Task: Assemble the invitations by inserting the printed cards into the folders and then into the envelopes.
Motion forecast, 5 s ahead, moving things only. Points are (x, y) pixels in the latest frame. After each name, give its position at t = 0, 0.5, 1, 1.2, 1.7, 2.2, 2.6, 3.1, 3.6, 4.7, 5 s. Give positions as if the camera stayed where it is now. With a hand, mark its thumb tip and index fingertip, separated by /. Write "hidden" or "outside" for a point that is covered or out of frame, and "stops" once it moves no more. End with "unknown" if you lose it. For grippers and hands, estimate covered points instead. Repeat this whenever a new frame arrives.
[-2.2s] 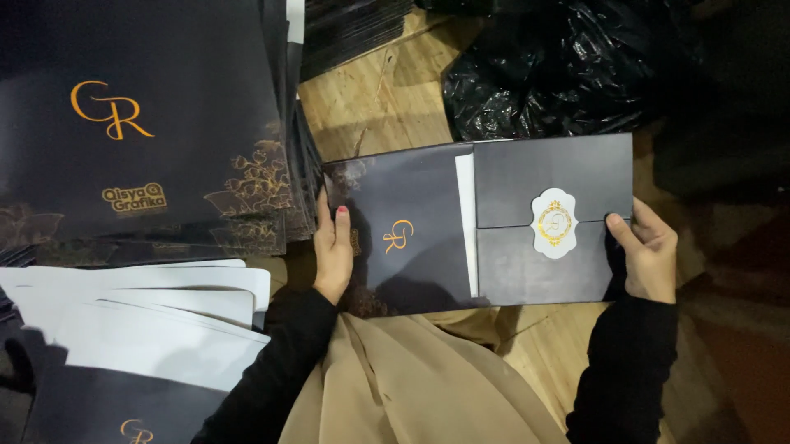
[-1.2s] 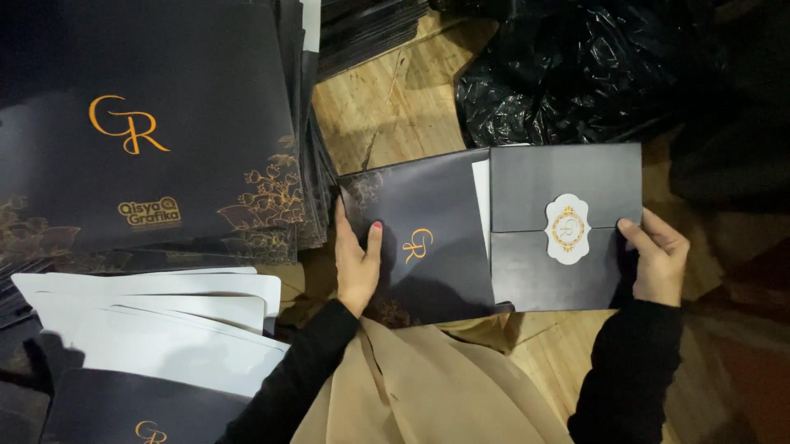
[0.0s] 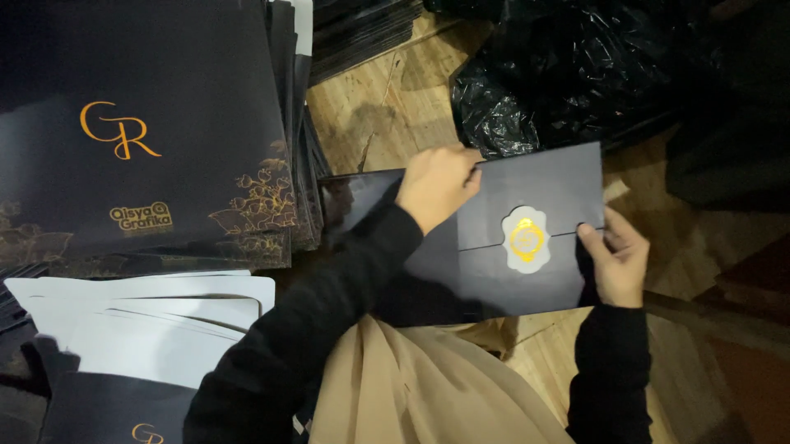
dark invitation folder with white and gold seal: (530, 234) (543, 220) (526, 186) hidden hidden hidden hidden hidden hidden hidden hidden
dark monogrammed envelope: (407, 259) (430, 220) (450, 210) (464, 203) (472, 182) (499, 66) (441, 41) (370, 133) (264, 170) stops
bunch of dark monogrammed envelopes: (133, 111) (133, 111) (133, 111) (133, 111) (133, 111) (133, 111) (133, 111) (133, 111) (133, 111) (486, 66) (440, 135)
left hand: (471, 172)/(468, 163) (375, 220)/(343, 196) (389, 221)/(359, 204) (404, 219)/(372, 199) (410, 217)/(412, 214) (387, 250)/(407, 226) outside/(58, 164) outside outside (386, 141)/(358, 108) (378, 182)/(352, 163)
right hand: (582, 228)/(593, 203) (587, 213)/(611, 184) (523, 209)/(556, 178) (521, 212)/(537, 181) (550, 196)/(599, 173) (577, 110)/(602, 84) (514, 6)/outside (432, 115)/(433, 96) (333, 114)/(306, 120) (491, 114)/(496, 84) (456, 154)/(454, 128)

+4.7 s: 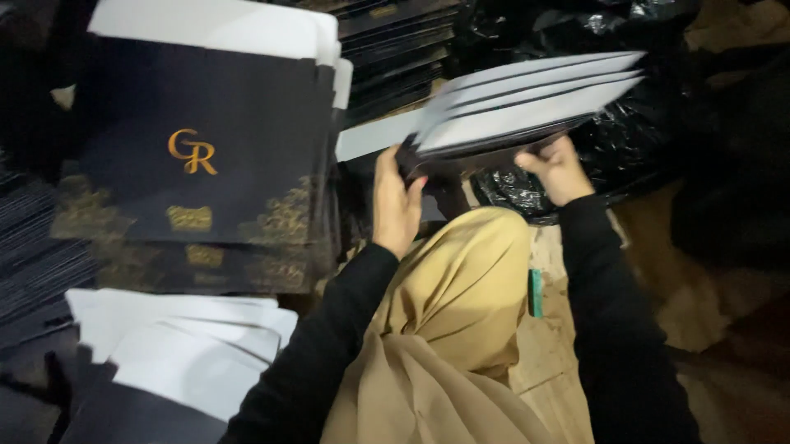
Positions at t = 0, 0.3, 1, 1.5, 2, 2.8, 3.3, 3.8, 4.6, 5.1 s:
bunch of dark monogrammed envelopes: (518, 117) (470, 175) (410, 178) (424, 170) (424, 170) (424, 170) (424, 170) (424, 170) hidden hidden
bunch of dark monogrammed envelopes: (197, 130) (197, 130) (197, 130) (197, 130) (197, 130) (200, 132) (182, 114) (360, 81) (456, 163) (413, 167)
left hand: (422, 178)/(400, 147) (407, 216)/(384, 197) (381, 229)/(356, 208) (393, 274)/(395, 254) (389, 325)/(407, 296) (150, 199)/(105, 175) (157, 190)/(116, 170) (308, 145)/(277, 106) (429, 200)/(399, 188) (408, 221)/(365, 203)
right hand: (517, 159)/(522, 133) (481, 194)/(480, 170) (463, 197)/(470, 169) (547, 246)/(542, 232) (610, 295)/(605, 283) (307, 166)/(317, 157) (266, 153)/(302, 131) (477, 122)/(492, 70) (501, 163)/(506, 139) (448, 162)/(460, 149)

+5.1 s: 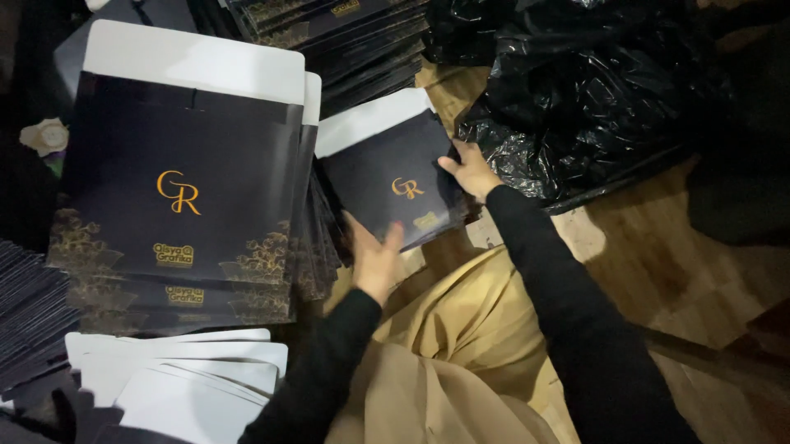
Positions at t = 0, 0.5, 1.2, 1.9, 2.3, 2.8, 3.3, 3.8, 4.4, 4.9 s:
bunch of dark monogrammed envelopes: (393, 170) (334, 213) (334, 213) (334, 213) (334, 213) (334, 213) hidden hidden hidden hidden
bunch of dark monogrammed envelopes: (183, 163) (183, 163) (230, 158) (217, 97) (273, 127) (442, 193) (401, 175) (386, 181) stops
bunch of dark monogrammed envelopes: hidden hidden hidden (196, 231) (196, 231) (196, 231) (196, 231) (196, 231) (224, 227) (275, 229)
left hand: (395, 227)/(349, 211) (166, 257)/(109, 212) (159, 264)/(133, 252) (155, 236)/(63, 174) (244, 242)/(185, 210) (422, 259)/(410, 248) (402, 247)/(366, 249) (308, 322)/(266, 260) (211, 265)/(144, 249) (265, 261)/(206, 223)
right hand: (436, 157)/(449, 141) (387, 171)/(377, 163) (282, 197)/(305, 173) (335, 178)/(340, 110) (364, 161)/(373, 109) (479, 170)/(483, 150) (432, 168)/(454, 133) (370, 188)/(368, 166) (275, 236)/(319, 220) (365, 242)/(385, 197)

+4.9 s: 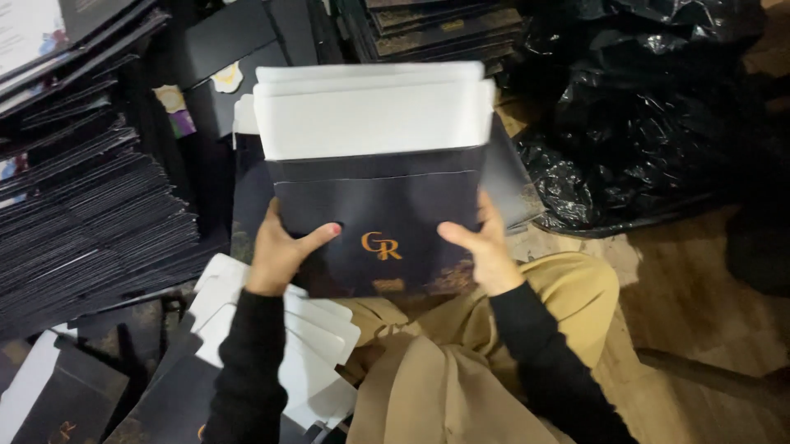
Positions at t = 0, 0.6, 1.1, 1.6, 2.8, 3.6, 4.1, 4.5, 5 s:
bunch of dark monogrammed envelopes: (377, 191) (553, 172) (465, 184) (456, 182) (493, 192) (493, 192) hidden hidden hidden
bunch of dark monogrammed envelopes: (249, 173) (249, 173) (249, 173) (249, 173) (313, 184) (496, 137) (462, 160) (465, 159) (469, 158)
left hand: (344, 227)/(293, 190) (456, 218)/(449, 180) (455, 231)/(408, 203) (333, 211)/(301, 172) (287, 221)/(242, 197) (448, 196)/(408, 151) (439, 202)/(388, 170) (380, 251)/(419, 266) (381, 212)/(409, 240)
right hand: (435, 223)/(455, 188) (545, 190)/(557, 169) (499, 162)/(514, 151) (503, 149)/(514, 147) (381, 222)/(404, 184) (525, 175)/(549, 140) (511, 154)/(530, 138) (589, 220)/(537, 217) (557, 192)/(538, 200)

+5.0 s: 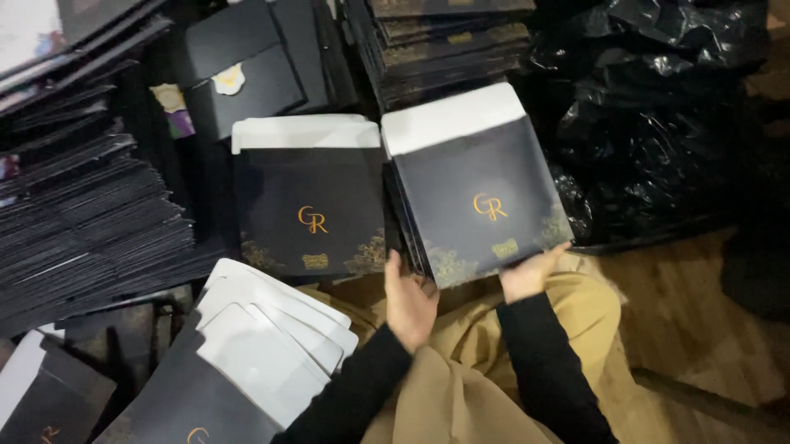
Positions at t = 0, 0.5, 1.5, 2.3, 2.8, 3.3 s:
bunch of dark envelopes with white flaps: (235, 370) (235, 370) (222, 401) (169, 351) (176, 377) (232, 383)
left hand: (384, 240)/(411, 264) (264, 180)/(229, 158) (180, 379)/(147, 353) (152, 364)/(115, 344) (205, 350)/(168, 324) (213, 336)/(174, 318)
right hand: (565, 224)/(544, 227) (543, 253)/(570, 229) (321, 348)/(330, 311) (387, 368)/(355, 320) (293, 355)/(309, 285) (298, 369)/(330, 365)

